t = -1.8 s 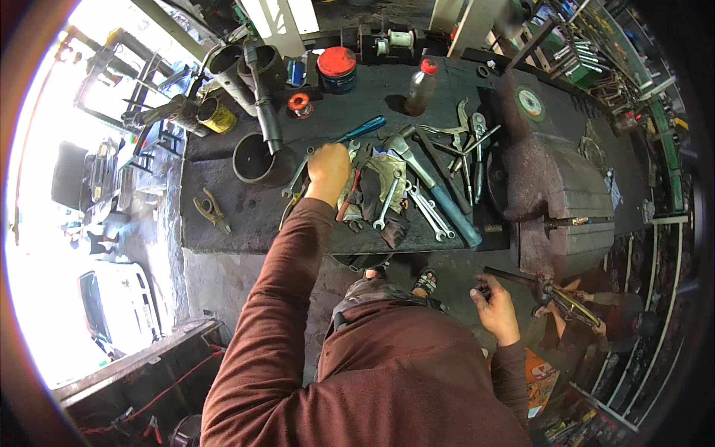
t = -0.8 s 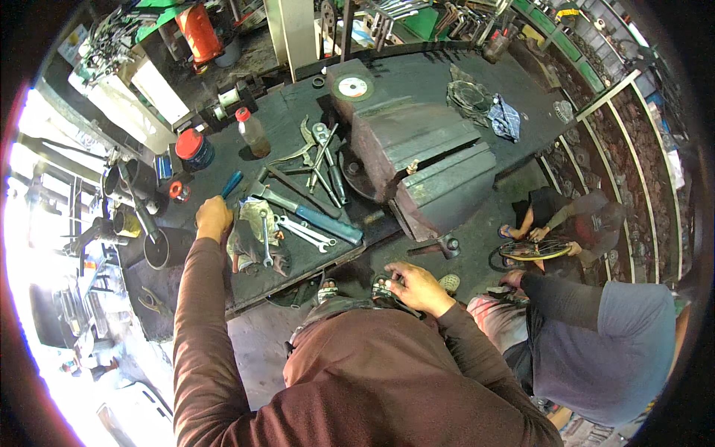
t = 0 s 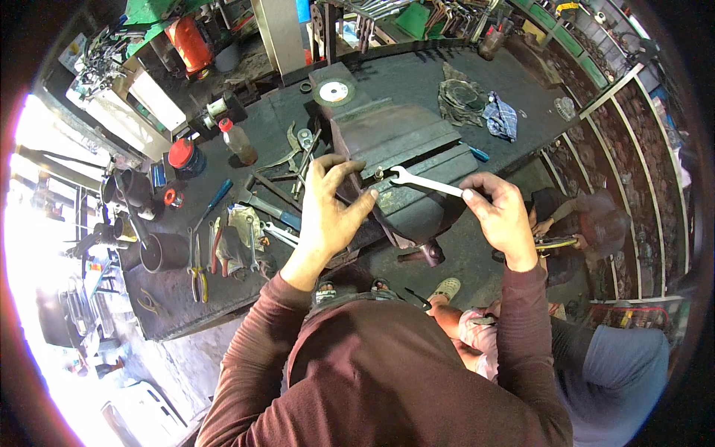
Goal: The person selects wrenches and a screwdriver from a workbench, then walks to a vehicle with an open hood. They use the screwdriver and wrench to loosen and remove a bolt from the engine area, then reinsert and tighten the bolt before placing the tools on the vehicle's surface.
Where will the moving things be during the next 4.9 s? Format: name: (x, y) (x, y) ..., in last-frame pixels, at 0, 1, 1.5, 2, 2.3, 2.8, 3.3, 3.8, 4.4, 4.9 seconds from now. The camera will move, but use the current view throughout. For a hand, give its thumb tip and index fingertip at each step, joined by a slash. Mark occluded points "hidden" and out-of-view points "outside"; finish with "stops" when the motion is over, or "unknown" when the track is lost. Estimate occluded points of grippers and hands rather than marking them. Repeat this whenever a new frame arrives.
large silver combination wrench: (430, 183) (390, 219) (432, 138) (481, 225) (470, 238) (428, 162) (417, 141) (429, 187) (433, 154) (442, 181)
brass bolt: (379, 174) (387, 175) (390, 175) (383, 172) (379, 176) (380, 171) (385, 173) (389, 177) (404, 174) (408, 178)
left hand: (372, 195)/(360, 170) (388, 196)/(372, 159) (396, 209)/(358, 149) (388, 185)/(378, 167) (387, 184)/(382, 172) (380, 193)/(375, 160) (387, 193)/(382, 162) (398, 210)/(384, 156) (403, 210)/(369, 147) (404, 213)/(368, 146)
right hand: (466, 195)/(463, 193) (388, 280)/(377, 261) (435, 99)/(442, 108) (525, 220)/(515, 223) (517, 231)/(506, 233) (470, 142)/(460, 152) (438, 105)/(435, 117) (465, 200)/(463, 194) (457, 117)/(464, 131) (479, 177)/(473, 180)

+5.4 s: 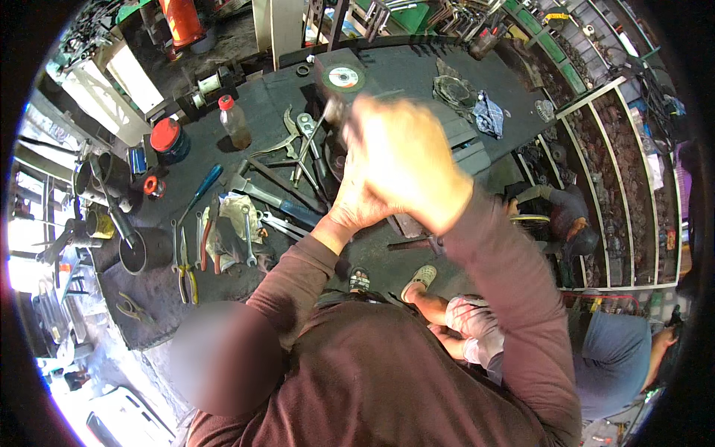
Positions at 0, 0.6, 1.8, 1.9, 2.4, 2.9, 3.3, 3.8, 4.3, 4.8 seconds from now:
large silver combination wrench: (458, 187) (449, 210) (454, 154) (462, 169) (401, 202) (489, 87) (462, 156) (456, 152) (455, 153) (438, 205)
left hand: (417, 202)/(389, 135) (427, 216)/(402, 138) (424, 215)/(398, 140) (426, 211)/(399, 137) (425, 216)/(408, 142) (424, 212)/(402, 136) (422, 210)/(395, 134) (431, 205)/(418, 145) (435, 204)/(422, 154) (427, 223)/(423, 152)
right hand: (366, 137)/(377, 127) (461, 230)/(458, 219) (465, 127)/(459, 137) (488, 155)/(478, 159) (404, 249)/(409, 238) (480, 59)/(484, 83) (489, 137)/(471, 144) (474, 137)/(468, 138) (475, 137)/(477, 136) (467, 230)/(470, 244)

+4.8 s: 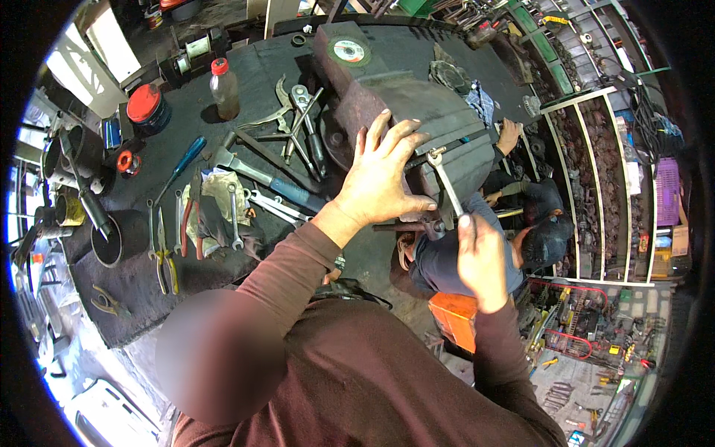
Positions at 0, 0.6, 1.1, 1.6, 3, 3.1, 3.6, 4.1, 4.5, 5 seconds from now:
large silver combination wrench: (450, 192) (462, 204) (452, 141) (450, 138) (311, 180) (309, 180) (302, 161) stops
brass bolt: (435, 154) (434, 153) (434, 153) (431, 151) (447, 145) (442, 151) (441, 144) (371, 147) (357, 147) (357, 152)
steel vise handle: (399, 227) (399, 227) (399, 227) (399, 227) hidden hidden (388, 224) (373, 229) (396, 215) (461, 204)
right hand: (465, 216)/(465, 228) (474, 228)/(462, 238) (473, 144)/(478, 150) (465, 146)/(477, 136) (344, 227)/(332, 209) (352, 235)/(339, 220) (385, 219)/(376, 219) (372, 214)/(365, 213) (420, 189)/(418, 190) (502, 177)/(502, 173)

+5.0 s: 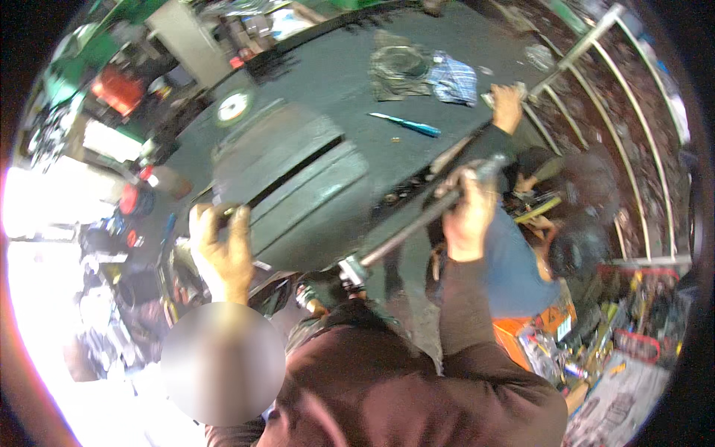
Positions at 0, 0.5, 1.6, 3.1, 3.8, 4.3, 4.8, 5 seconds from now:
brass bolt: (227, 213) (273, 178) (252, 304) hidden hidden hidden (197, 313) (190, 323)
steel vise handle: (419, 223) (302, 305) (336, 275) stops
small metal nuts and washers: hidden hidden hidden (240, 251) hidden hidden (188, 316) (177, 324)
medium silver combination wrench: (228, 256) (228, 256) (228, 256) (235, 275) stops
left hand: (243, 211)/(236, 210) (270, 197)/(259, 187) (242, 306)/(249, 305) (227, 281)/(222, 274) (244, 254)/(243, 252) (219, 262)/(224, 260) (169, 312)/(182, 293) (156, 330)/(172, 302)
right hand: (465, 175)/(467, 168) (273, 339)/(256, 331) (258, 267)/(257, 260) (258, 250)/(249, 239) (251, 243)/(248, 238) (226, 264)/(221, 257) (182, 225)/(175, 219) (186, 216)/(180, 211)

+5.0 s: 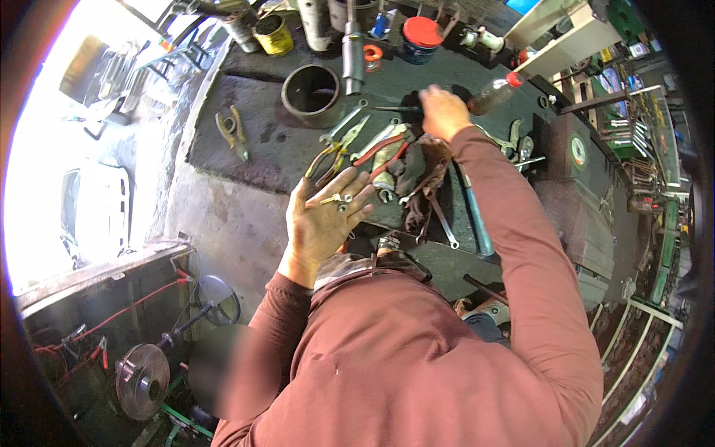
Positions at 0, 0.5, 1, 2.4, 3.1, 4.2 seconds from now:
blue-handled screwdriver: (416, 110) (406, 249) (312, 289) (468, 206) (468, 203) (452, 160)
brass bolt: (331, 200) (326, 208) hidden (310, 221) (319, 202) (338, 207)
small metal nuts and washers: (345, 202) (339, 214) hidden (323, 225) (330, 205) (348, 210)
medium silver combination wrench: (444, 222) (444, 222) (444, 222) (458, 207) (479, 152) (375, 111)
left hand: (301, 176)/(354, 170) (292, 177)/(357, 183) (304, 259)/(330, 257) (280, 186)/(338, 195) (300, 168)/(343, 180) (322, 177)/(360, 189)
right hand: (428, 112)/(425, 101) (381, 253)/(384, 249) (322, 296)/(326, 280) (455, 206)/(457, 196) (457, 168)/(457, 173) (432, 162)/(445, 166)

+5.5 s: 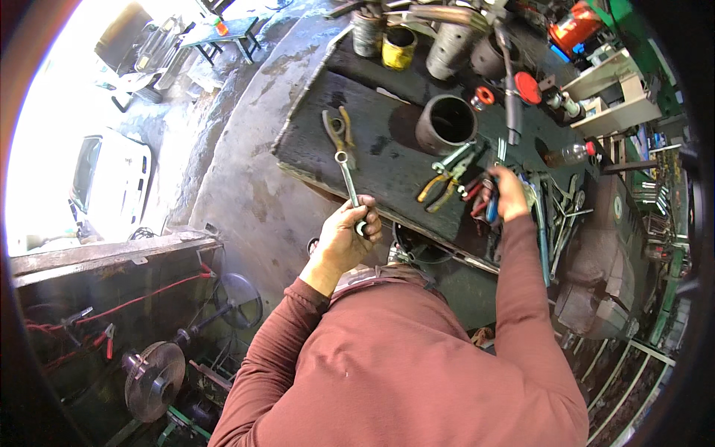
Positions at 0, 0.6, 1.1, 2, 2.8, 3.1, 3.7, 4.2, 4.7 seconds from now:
blue-handled screwdriver: (493, 201) (223, 185) (197, 124) hidden (215, 68) (208, 71) (196, 72) (197, 69) (205, 53)
small silver combination wrench: (351, 190) (220, 164) (155, 193) (143, 115) (167, 162) (150, 146) (166, 137) (156, 109) (167, 87)
short silver combination wrench: hidden (213, 180) (154, 202) (139, 122) (161, 163) (145, 146) (161, 136) (152, 110) (163, 88)
left hand: (362, 206)/(370, 200) (218, 170)/(228, 180) (154, 192)/(160, 202) (144, 117)/(147, 125) (166, 157)/(172, 163) (151, 144)/(154, 146) (165, 133)/(166, 139) (157, 110)/(157, 115) (167, 87)/(167, 92)
right hand: (491, 169)/(488, 178) (220, 200)/(227, 200) (194, 118)/(193, 120) (275, 124)/(282, 128) (215, 71)/(220, 68) (208, 71)/(212, 69) (195, 73)/(199, 71) (195, 70)/(199, 69) (203, 54)/(207, 54)

